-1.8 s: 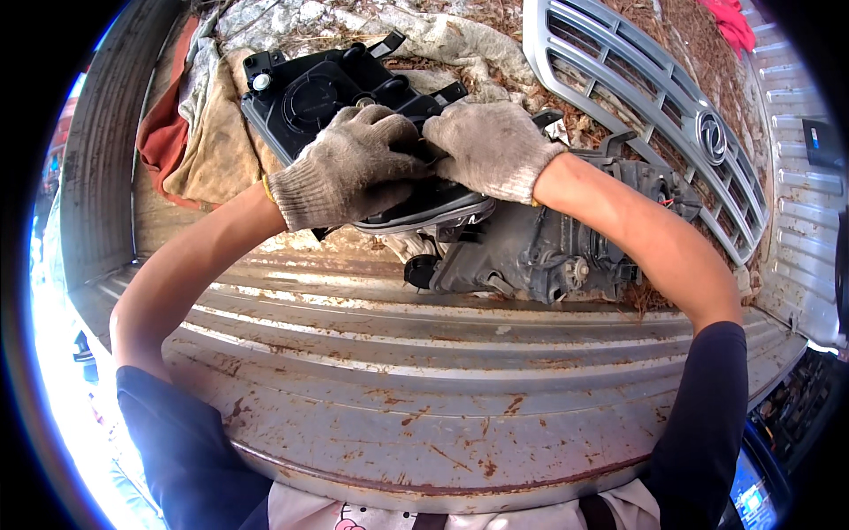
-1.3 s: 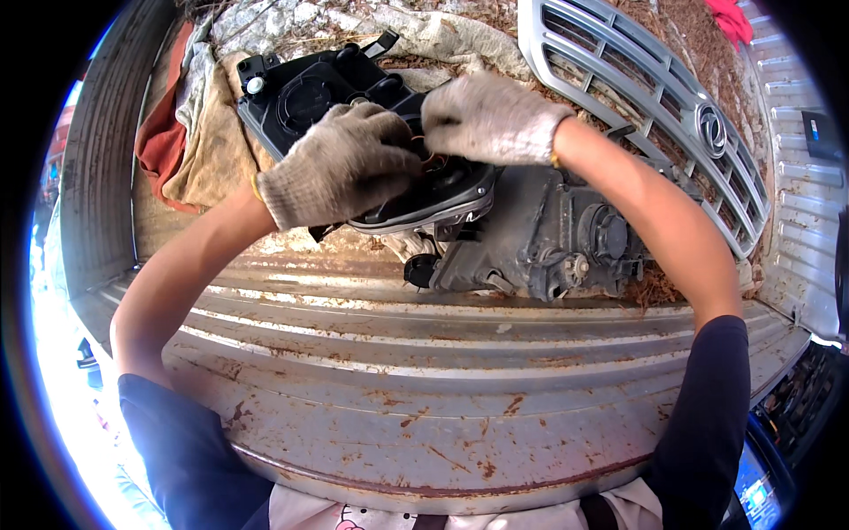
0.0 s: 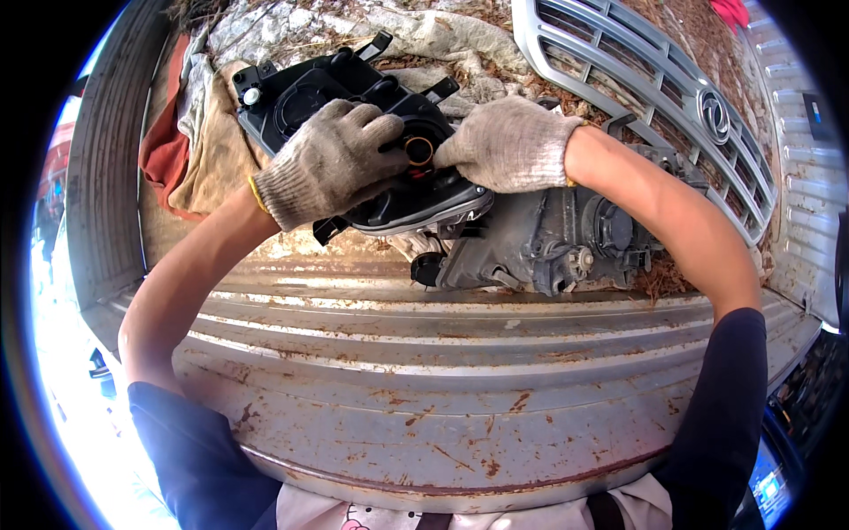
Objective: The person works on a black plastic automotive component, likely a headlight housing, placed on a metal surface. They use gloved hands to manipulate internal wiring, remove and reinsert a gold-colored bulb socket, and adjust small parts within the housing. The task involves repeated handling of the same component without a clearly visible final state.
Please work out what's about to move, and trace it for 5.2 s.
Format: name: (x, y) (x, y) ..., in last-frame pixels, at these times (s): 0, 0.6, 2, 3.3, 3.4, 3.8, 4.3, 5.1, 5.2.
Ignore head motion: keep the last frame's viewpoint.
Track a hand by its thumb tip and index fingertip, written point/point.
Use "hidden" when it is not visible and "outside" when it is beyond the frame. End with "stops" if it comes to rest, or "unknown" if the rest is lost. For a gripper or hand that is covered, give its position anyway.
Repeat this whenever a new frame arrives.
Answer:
left hand: (389, 180)/(402, 158) (387, 189)/(408, 169) (399, 177)/(406, 164) (406, 162)/(420, 134) (412, 162)/(425, 134) (411, 156)/(422, 133) (385, 136)/(407, 118) (200, 223)/(205, 194) (194, 211)/(199, 183)
right hand: (464, 164)/(444, 163) (464, 159)/(446, 154) (448, 181)/(440, 182) (506, 52)/(498, 41) (510, 53)/(501, 42) (503, 54)/(498, 45) (700, 105)/(694, 96) (577, 203)/(582, 203) (495, 251)/(503, 247)

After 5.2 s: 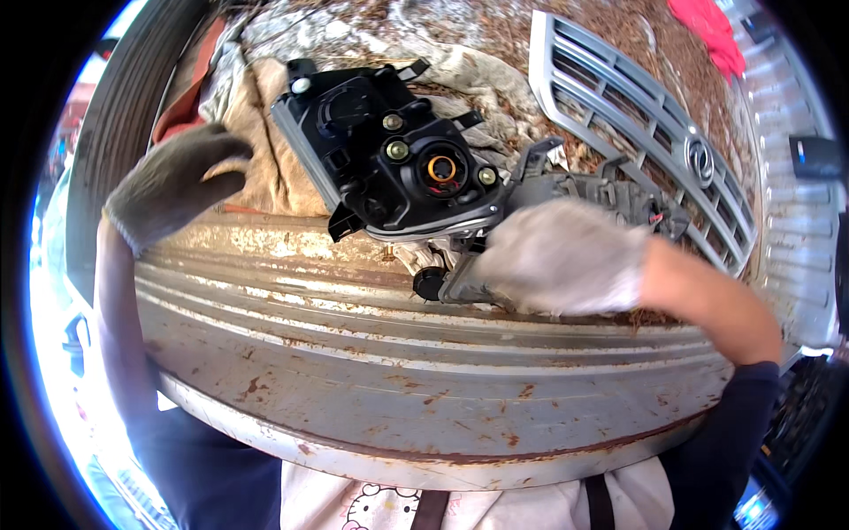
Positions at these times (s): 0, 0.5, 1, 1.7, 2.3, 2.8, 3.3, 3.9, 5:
round black dust cap: (428, 282) (415, 291) (400, 300) (457, 166) (457, 170) (457, 171) (457, 168) stops
left hand: (232, 178)/(242, 154) (270, 211)/(282, 183) (277, 214)/(286, 188) (291, 197)/(299, 177) (370, 207)/(409, 117) (373, 207)/(414, 120) (374, 205)/(414, 124) (373, 207)/(408, 128) (381, 207)/(402, 137)
right hand: (509, 264)/(515, 262) (436, 294)/(435, 285) (423, 284)/(427, 271) (467, 177)/(464, 131) (464, 200)/(453, 142) (470, 197)/(455, 141) (458, 191)/(466, 150) (454, 190)/(468, 149) (465, 193)/(467, 129)

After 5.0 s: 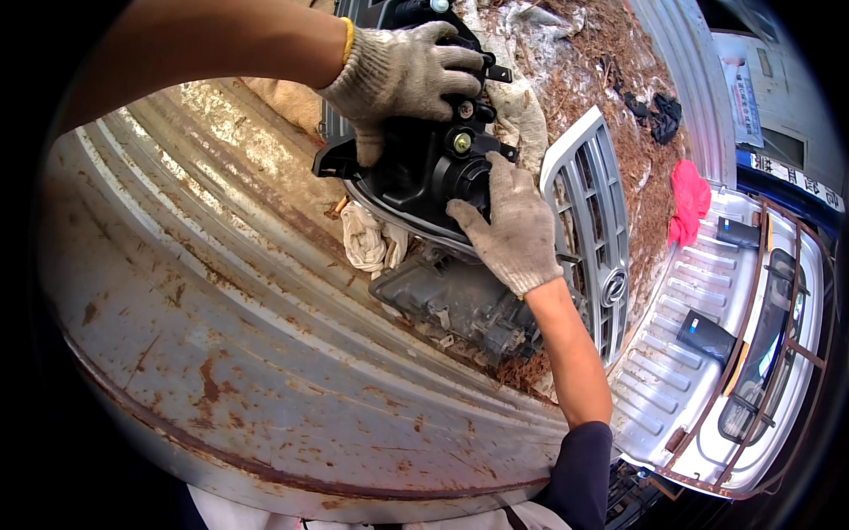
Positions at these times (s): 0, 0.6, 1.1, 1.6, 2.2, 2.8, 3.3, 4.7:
left hand: (366, 160)/(438, 113) (352, 151)/(438, 114) (354, 142)/(444, 110) (354, 156)/(434, 110) (356, 153)/(428, 108) (356, 155)/(431, 108) (358, 148)/(431, 108) unknown
right hand: (455, 206)/(499, 156) (440, 205)/(494, 190) (435, 190)/(492, 201) (443, 188)/(491, 197) (479, 170)/(483, 160) (469, 181)/(502, 164) (456, 188)/(499, 168) (463, 212)/(491, 161)

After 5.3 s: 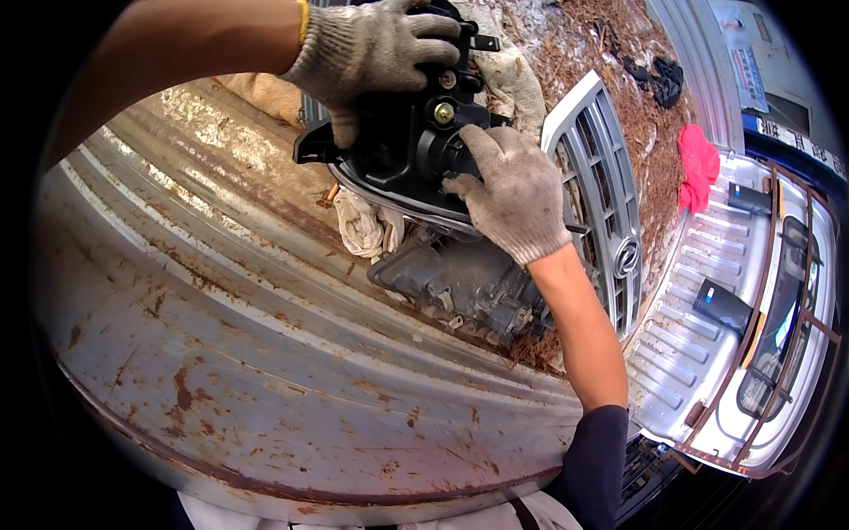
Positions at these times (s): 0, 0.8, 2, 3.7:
black headlight housing: (401, 106) (397, 105) (399, 105) (386, 96)
round black dust cap: (460, 155) (458, 154) (461, 152) (413, 143)
left hand: (344, 130)/(410, 82) (331, 134)/(407, 87) (334, 139)/(408, 83) outside
right hand: (457, 184)/(470, 137) (437, 172)/(478, 138) (452, 179)/(493, 137) (457, 93)/(462, 119)

